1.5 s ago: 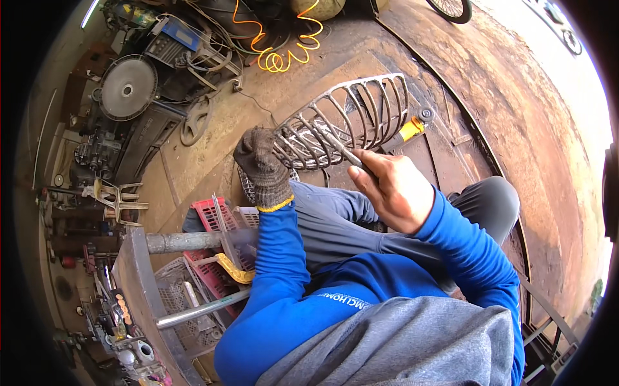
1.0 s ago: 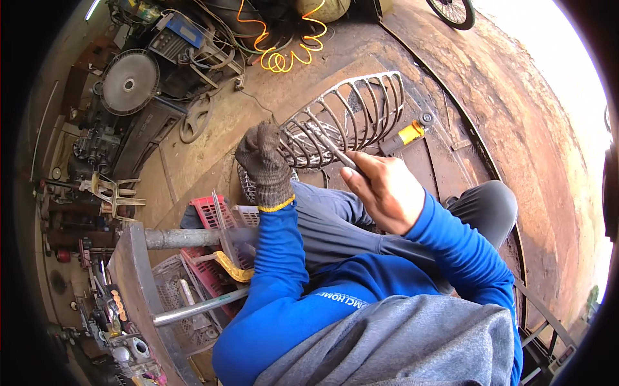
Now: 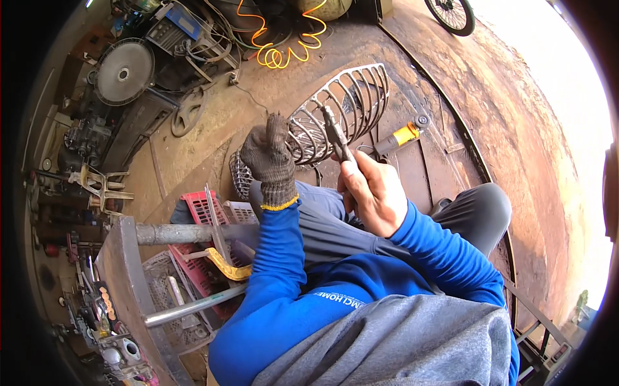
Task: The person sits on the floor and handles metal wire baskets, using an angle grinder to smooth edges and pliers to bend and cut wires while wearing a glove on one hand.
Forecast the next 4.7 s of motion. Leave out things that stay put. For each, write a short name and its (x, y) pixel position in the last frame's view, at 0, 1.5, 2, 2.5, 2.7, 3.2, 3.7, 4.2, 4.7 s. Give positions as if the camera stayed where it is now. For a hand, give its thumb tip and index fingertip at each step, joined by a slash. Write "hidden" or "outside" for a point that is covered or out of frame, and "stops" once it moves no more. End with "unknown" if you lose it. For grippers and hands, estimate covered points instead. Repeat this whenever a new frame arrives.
large metal wire basket: (335, 115) (337, 116) (339, 118) (334, 120) (332, 118) (328, 116) (314, 92) (288, 80) (282, 74)
metal locking pliers: (339, 140) (336, 138) (336, 138) (350, 149) (363, 160) (383, 163) (417, 157) (411, 161) (406, 163)
left hand: (270, 119)/(278, 137) (286, 115)/(289, 134) (289, 119)/(283, 136) (275, 117)/(280, 131) (267, 114)/(276, 128) (245, 119)/(260, 115) (224, 113)/(247, 106) (225, 126)/(248, 101) (236, 121)/(255, 100)
right hand: (347, 166)/(336, 170) (345, 157)/(362, 163) (353, 158)/(368, 158) (360, 166)/(380, 170) (372, 176)/(388, 182) (392, 181)/(391, 189) (420, 162)/(411, 171) (414, 165)/(406, 175) (408, 169)/(406, 183)

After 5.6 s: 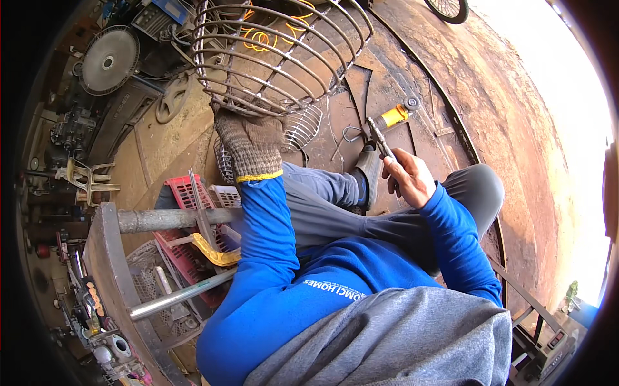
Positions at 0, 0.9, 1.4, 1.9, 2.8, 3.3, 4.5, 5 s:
large metal wire basket: (278, 50) (287, 48) (286, 41) (273, 42) (274, 36) (273, 41) (281, 38) (300, 26)
metal locking pliers: (383, 146) (380, 112) (368, 125) (365, 121) (379, 124) (390, 103) (412, 107) (420, 87)
left hand: (215, 94)/(235, 72) (221, 90)/(239, 71) (221, 92)/(242, 75) (208, 97)/(231, 77) (187, 104)/(223, 70) (185, 103)/(216, 75) (181, 102)/(204, 83) (171, 98)/(203, 69)
right hand: (387, 160)/(386, 169) (373, 139)/(367, 130) (371, 142)/(377, 152) (369, 141)/(376, 149) (380, 146)/(383, 145) (393, 134)/(395, 128) (412, 127)/(415, 126) (421, 116)/(422, 119)

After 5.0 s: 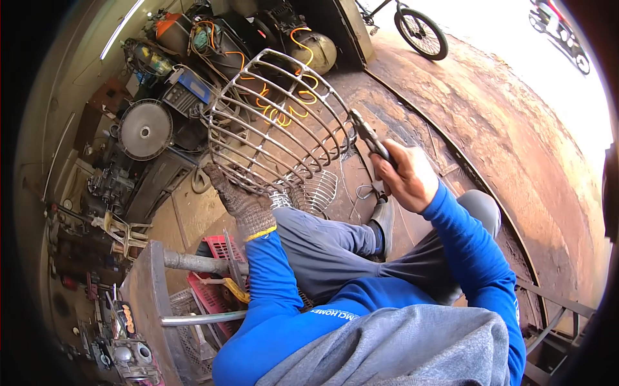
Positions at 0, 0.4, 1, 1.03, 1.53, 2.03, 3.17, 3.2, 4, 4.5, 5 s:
large metal wire basket: (279, 120) (285, 121) (307, 132) (308, 133) (417, 170) (418, 217) (433, 193) stops
metal locking pliers: (371, 139) (358, 124) (374, 131) (377, 130) (503, 179) (480, 220) (460, 208) (460, 207) (459, 202) stops
left hand: (208, 170)/(228, 150) (212, 167)/(232, 144) (256, 165)/(268, 151) (260, 165)/(272, 152) (370, 163)/(386, 173) (402, 241)/(397, 233) (351, 191)/(344, 191) (347, 196)/(340, 195) (417, 147)/(413, 145) (423, 159)/(421, 158) (422, 161)/(421, 159)
right hand: (376, 161)/(381, 163) (366, 151)/(373, 152) (388, 151)/(395, 154) (393, 152)/(400, 155) (500, 183)/(495, 189) (477, 220)/(473, 227) (458, 210)/(454, 214) (459, 211)/(455, 214) (456, 206)/(453, 213) (454, 204)/(452, 212) (453, 202)/(451, 206)

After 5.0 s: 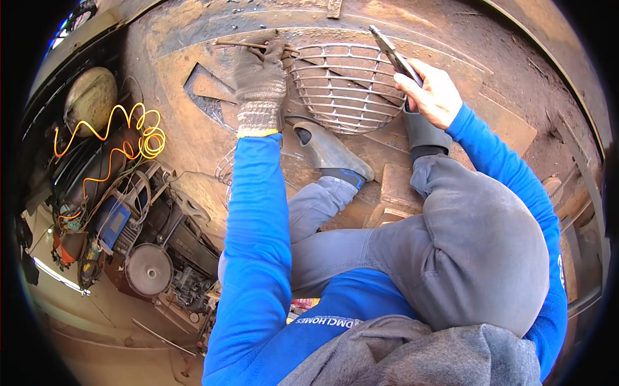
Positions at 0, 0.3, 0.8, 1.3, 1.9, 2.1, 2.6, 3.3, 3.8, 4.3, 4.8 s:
metal locking pliers: (396, 57) (302, 29) (269, 35) hidden outside outside outside (316, 1) (316, 3) (288, 22) hidden
short thin metal rod: (256, 45) (273, 47) (277, 46) (283, 45) (247, 50) (257, 55) (260, 56) (258, 56) (256, 58) (281, 53) (295, 44)
left hand: (276, 46)/(273, 43) (283, 49)/(285, 40) (290, 49)/(287, 39) (286, 55)/(288, 40) (267, 51)/(265, 41) (276, 55)/(270, 42) (278, 55)/(273, 43) (274, 53)/(270, 47) (272, 51)/(270, 46) (280, 48)/(286, 40) (292, 52)/(295, 43)
right hand: (396, 77)/(398, 74) (338, 56)/(324, 18) (312, 55)/(302, 19) unknown

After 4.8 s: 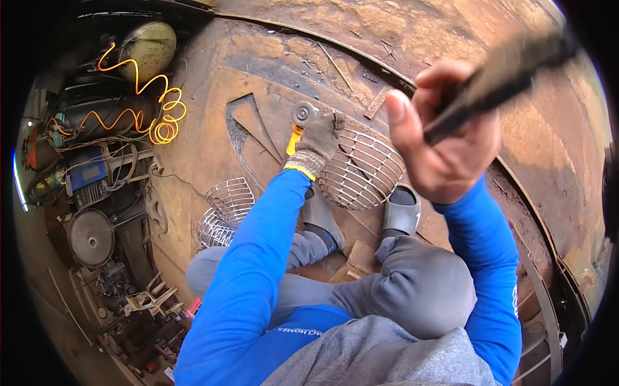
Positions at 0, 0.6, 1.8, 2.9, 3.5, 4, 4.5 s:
metal locking pliers: (493, 85) (348, 95) (396, 82) (405, 85) (398, 94) stops
short thin metal rod: (336, 122) hidden (320, 119) (332, 123) (304, 114) (316, 119) (314, 119)
left hand: (331, 127)/(336, 120) (339, 122)/(342, 116) (323, 123)/(330, 116) (332, 127)/(336, 123) (316, 120)/(314, 107) (323, 122)/(327, 112) (323, 123)/(326, 113)
right hand: (369, 109)/(390, 91) (361, 130)/(374, 107) (386, 120)/(403, 111) (364, 126)/(384, 102) (392, 130)/(404, 124) stops

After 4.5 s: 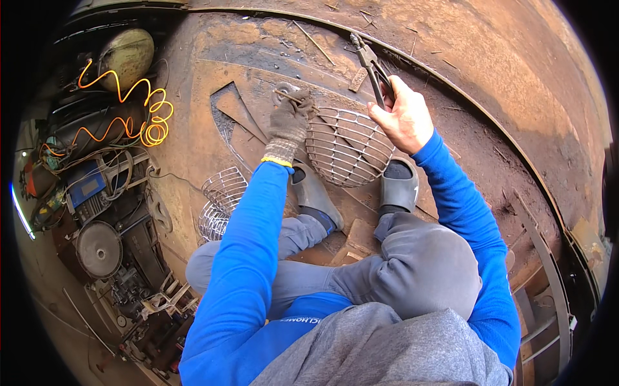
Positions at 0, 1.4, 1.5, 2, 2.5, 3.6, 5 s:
metal locking pliers: (371, 65) (364, 69) (362, 69) (364, 69) (362, 69) (364, 72) (345, 85)
left hand: (305, 103)/(307, 93) (307, 105)/(310, 93) (306, 105)/(309, 93) (305, 105)/(310, 93) (306, 105)/(309, 95) (304, 106)/(310, 94) (314, 111)/(317, 103)
right hand: (371, 105)/(383, 96) (366, 109)/(378, 97) (367, 109)/(378, 98) (366, 109)/(378, 96) (366, 110)/(377, 97) (367, 111)/(378, 98) (352, 115)/(362, 94)

